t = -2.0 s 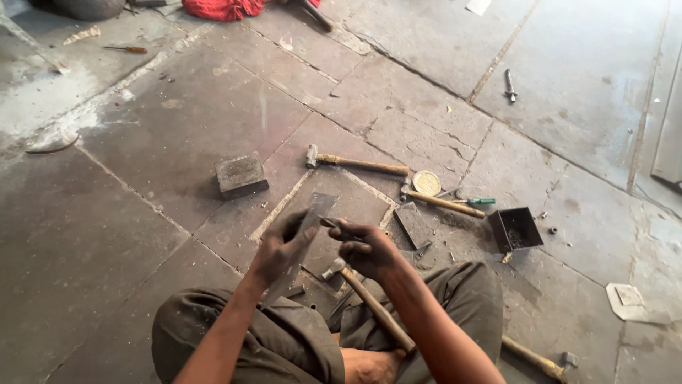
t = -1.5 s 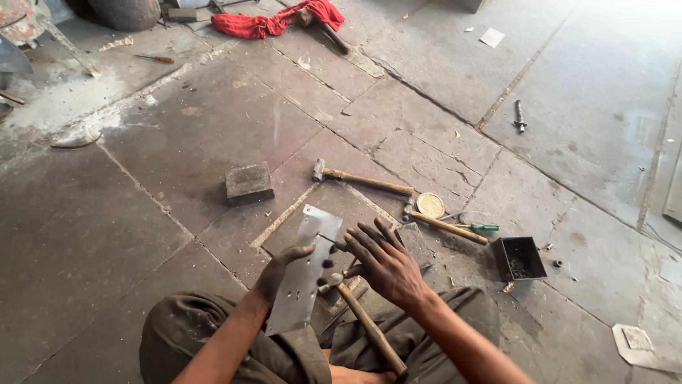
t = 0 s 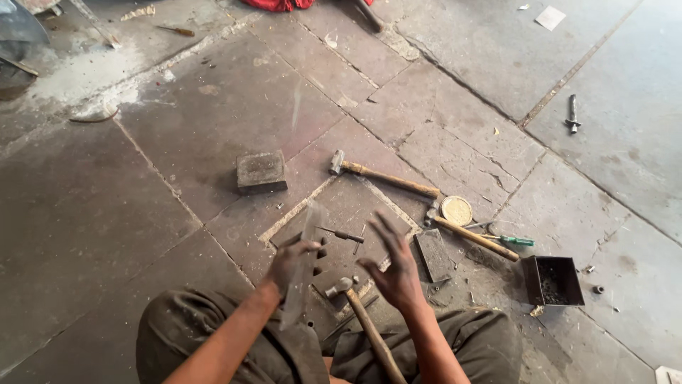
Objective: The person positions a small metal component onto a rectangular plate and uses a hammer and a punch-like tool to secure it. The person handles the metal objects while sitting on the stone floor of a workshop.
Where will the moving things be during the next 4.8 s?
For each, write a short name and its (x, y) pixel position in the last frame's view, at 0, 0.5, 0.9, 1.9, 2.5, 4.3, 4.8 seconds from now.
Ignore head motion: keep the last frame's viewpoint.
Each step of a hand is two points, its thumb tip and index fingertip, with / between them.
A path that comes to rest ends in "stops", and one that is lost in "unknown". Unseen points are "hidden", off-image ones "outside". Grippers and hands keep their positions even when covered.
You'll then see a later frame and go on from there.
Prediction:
rectangular metal plate with holes: (303, 265) (305, 252) (307, 257) (315, 247) (306, 257) stops
left hand: (319, 247)/(325, 242) (320, 241)/(325, 222) (324, 249)/(327, 222) (323, 257)/(327, 226) (325, 251)/(325, 219) (318, 253)/(318, 219) (320, 252)/(320, 216)
right hand: (364, 257)/(374, 226) (369, 238)/(368, 221) (376, 225)/(361, 226) (368, 234)/(359, 224) (368, 238)/(360, 228) (364, 253)/(375, 223) (365, 241)/(370, 222)

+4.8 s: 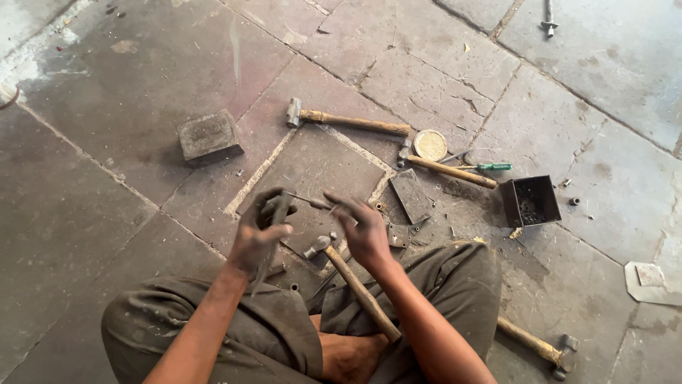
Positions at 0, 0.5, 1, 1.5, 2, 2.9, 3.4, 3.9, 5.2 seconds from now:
rectangular metal plate with holes: (272, 239) (289, 221) (277, 236) (284, 244) (286, 250) (293, 221) (315, 225) stops
T-handle tap wrench: (319, 204) (328, 212) (321, 207) (335, 220) (339, 221) (330, 218) hidden hidden hidden
left hand: (288, 228)/(283, 189) (296, 235)/(291, 193) (293, 237)/(289, 194) (302, 252)/(302, 202) (306, 256)/(307, 207) (300, 243)/(299, 199) (315, 258)/(316, 214) stops
right hand: (335, 208)/(339, 186) (348, 202)/(325, 200) (353, 222)/(348, 202) (364, 227)/(357, 216) (369, 231)/(371, 211) (328, 236)/(318, 214) (325, 240)/(334, 213) (329, 240)/(331, 224) (330, 238)/(335, 208)

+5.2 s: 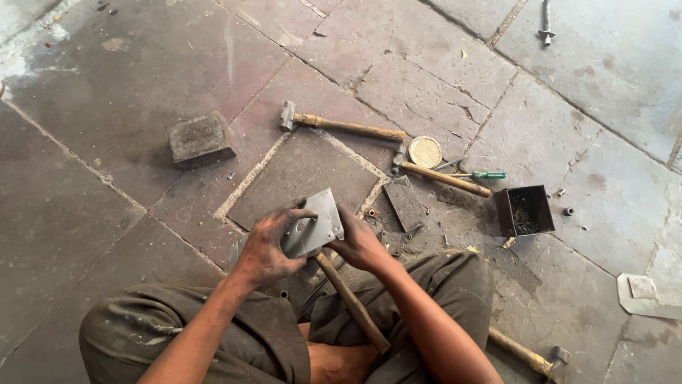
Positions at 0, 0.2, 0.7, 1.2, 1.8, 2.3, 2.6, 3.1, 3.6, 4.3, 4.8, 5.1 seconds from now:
rectangular metal plate with holes: (309, 226) (306, 226) (306, 226) (307, 224) (305, 224) (253, 227) (276, 239) (278, 233) (286, 222) (299, 222) stops
T-handle tap wrench: hidden (340, 230) hidden hidden hidden (344, 216) (356, 212) (296, 244) (300, 233) (310, 231) stops
left hand: (305, 259)/(312, 217) (308, 258)/(309, 214) (307, 259)/(310, 216) (312, 256)/(310, 214) (308, 253)/(306, 212) (269, 214)/(265, 204) (264, 212)/(268, 208) (284, 216)/(279, 225) (288, 207)/(282, 206) (305, 211)/(297, 210) stops
right hand: (321, 241)/(328, 210) (321, 246)/(326, 216) (323, 241)/(322, 222) (321, 240)/(329, 206) (317, 246)/(327, 222) (331, 224)/(343, 216) (346, 211)/(350, 206) (295, 266)/(292, 239) (304, 254)/(295, 224) (307, 229)/(304, 228) stops

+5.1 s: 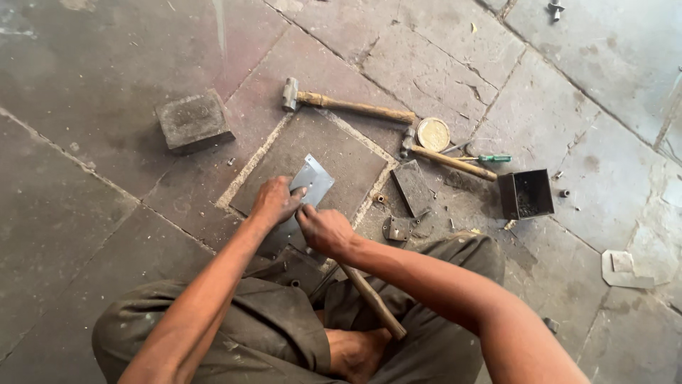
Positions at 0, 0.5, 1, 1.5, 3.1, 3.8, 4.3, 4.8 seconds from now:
T-handle tap wrench: (307, 212) (319, 220) (310, 231) (315, 221) hidden hidden hidden hidden
left hand: (303, 191)/(297, 189) (300, 193)/(290, 192) (288, 201)/(281, 197) (294, 201)/(290, 204) (323, 178)/(313, 188) unknown
right hand: (309, 218)/(304, 215) (329, 227)/(326, 219) (308, 229)/(304, 219) (311, 229)/(307, 215) (283, 277)/(286, 260) unknown

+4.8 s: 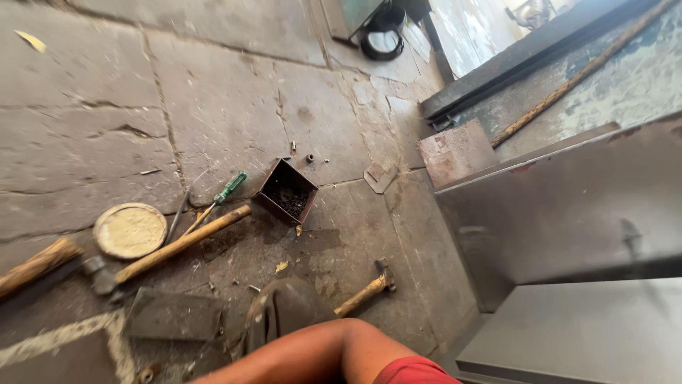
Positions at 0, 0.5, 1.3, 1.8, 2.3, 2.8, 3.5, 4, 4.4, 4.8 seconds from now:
left hand: (79, 310)/(61, 309) outside outside outside outside outside outside outside outside outside

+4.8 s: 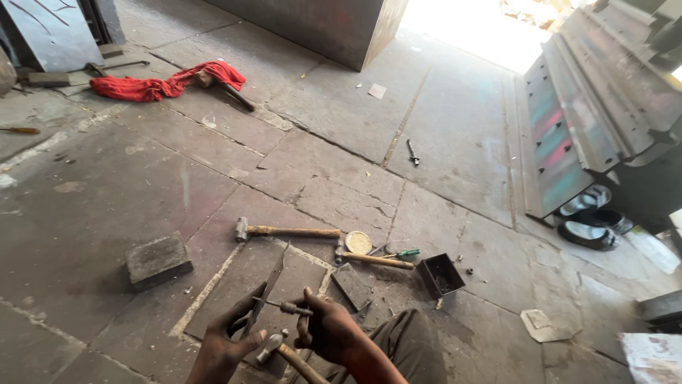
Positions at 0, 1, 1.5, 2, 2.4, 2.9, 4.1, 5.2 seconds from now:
rectangular metal plate with holes: (264, 297) (247, 319) (247, 317) (255, 319) (251, 317) (254, 316) (253, 314) hidden
T-handle tap wrench: (290, 308) (279, 327) (275, 335) hidden hidden hidden hidden hidden
left hand: (260, 332)/(257, 294) (246, 364)/(230, 320) (242, 362)/(226, 319) (245, 368)/(235, 319) (244, 362)/(232, 320) (245, 359)/(235, 320) (249, 351)/(235, 318) unknown
right hand: (305, 301)/(298, 299) (250, 349)/(252, 332) (256, 343)/(257, 330) (257, 351)/(258, 335) (257, 346)/(258, 332) (255, 350)/(257, 324) (255, 348)/(257, 339) (285, 344)/(291, 331)

